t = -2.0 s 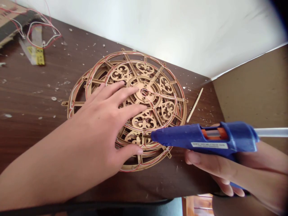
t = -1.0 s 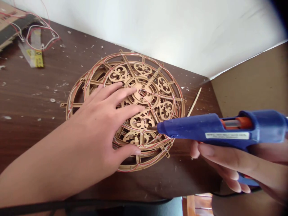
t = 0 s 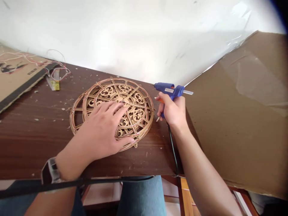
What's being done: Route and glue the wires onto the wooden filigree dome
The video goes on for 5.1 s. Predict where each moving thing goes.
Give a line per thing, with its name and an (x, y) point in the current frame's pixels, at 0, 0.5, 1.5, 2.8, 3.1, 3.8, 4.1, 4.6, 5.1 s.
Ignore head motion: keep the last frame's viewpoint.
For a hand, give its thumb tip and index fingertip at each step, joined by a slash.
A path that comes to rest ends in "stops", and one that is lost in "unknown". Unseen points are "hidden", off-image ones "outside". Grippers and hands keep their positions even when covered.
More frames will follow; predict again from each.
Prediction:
blue hot glue gun: (170, 91) (167, 90) (165, 92) (160, 103) (151, 116) (152, 128) (152, 131) (155, 139) (136, 166)
round wooden filigree piece with wires: (121, 105) (118, 105) (120, 107) (110, 104) (110, 105) (108, 110) stops
left hand: (135, 137)/(131, 109) (130, 137)/(129, 110) (101, 106)/(89, 104) (72, 94)/(75, 84) unknown
right hand: (157, 92)/(155, 101) (156, 92)/(154, 101) (155, 94)/(153, 101) (145, 109)/(147, 116) (137, 127)/(142, 131) (140, 142)/(140, 141) (139, 146)/(137, 140) (140, 150)/(141, 144) (131, 159)/(141, 170)

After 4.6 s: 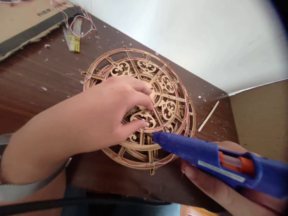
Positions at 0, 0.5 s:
blue hot glue gun: (220, 163) (181, 197)
left hand: (147, 118)/(150, 116) (150, 123)/(148, 115)
right hand: (183, 169)/(183, 158) (174, 183)/(186, 202)

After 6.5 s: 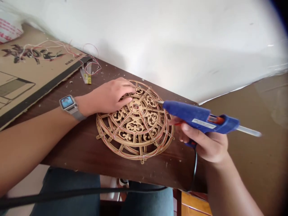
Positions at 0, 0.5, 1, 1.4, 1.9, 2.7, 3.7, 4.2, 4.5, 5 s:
blue hot glue gun: (202, 119) (176, 135) (171, 142) (172, 141) (173, 139) (170, 140) (173, 136) (172, 138) (172, 138) (169, 139)
left hand: (135, 100)/(136, 96) (134, 101)/(134, 94) (134, 101)/(136, 95) (134, 101)/(135, 94) (137, 118)/(144, 108) (135, 120)/(143, 108) (135, 120)/(143, 108) (135, 125)/(144, 110) (135, 131)/(144, 109) (135, 131)/(146, 110)
right hand: (175, 124)/(171, 123) (163, 145)/(163, 144) (157, 150)/(164, 156) (157, 148)/(161, 154) (158, 145)/(162, 151) (157, 146)/(162, 153) (160, 147)/(160, 145) (161, 147)/(160, 144) (160, 147)/(160, 145) (157, 148)/(160, 147)

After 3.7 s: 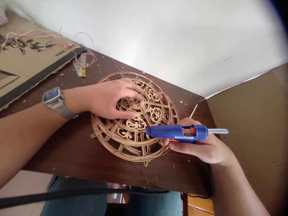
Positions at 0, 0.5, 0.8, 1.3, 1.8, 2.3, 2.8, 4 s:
blue hot glue gun: (180, 133) (179, 135) (179, 136) (176, 137) (192, 126) (233, 105) (215, 102) (217, 101)
left hand: (135, 116)/(144, 102) (136, 121)/(145, 104) (135, 128)/(145, 104) (135, 128)/(148, 105) (136, 129)/(147, 98) (137, 113)/(145, 99) unknown
right hand: (166, 146)/(165, 143) (166, 146)/(164, 142) (165, 146)/(165, 143) (162, 148)/(166, 146) (171, 136)/(170, 132) (201, 107)/(201, 120) (189, 104)/(187, 109) (189, 106)/(191, 110)

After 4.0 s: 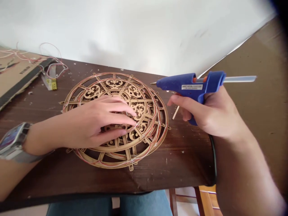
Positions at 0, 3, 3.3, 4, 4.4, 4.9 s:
thin bamboo stick: (176, 112) (176, 112) (176, 112) (182, 101) hidden (193, 70)
left hand: (127, 130)/(138, 130) (70, 93)/(73, 92) (71, 96)/(76, 97) (76, 97)/(80, 99) (70, 104)/(78, 97) (78, 102)/(79, 97)

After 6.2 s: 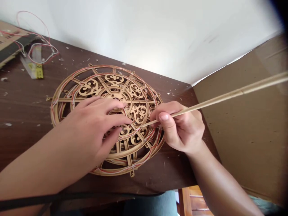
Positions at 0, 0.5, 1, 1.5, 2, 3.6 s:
round wooden filigree piece with wires: (114, 102) (115, 103) (114, 104) (115, 104) (115, 104) (111, 109)
thin bamboo stick: (215, 100) (220, 89) (226, 115) (222, 96) (231, 88) (195, 128)
right hand: (155, 116)/(155, 120) (163, 110)/(159, 118) (155, 123)/(153, 126) (153, 117)/(153, 122) (174, 105)/(166, 114) (155, 112)/(147, 114)

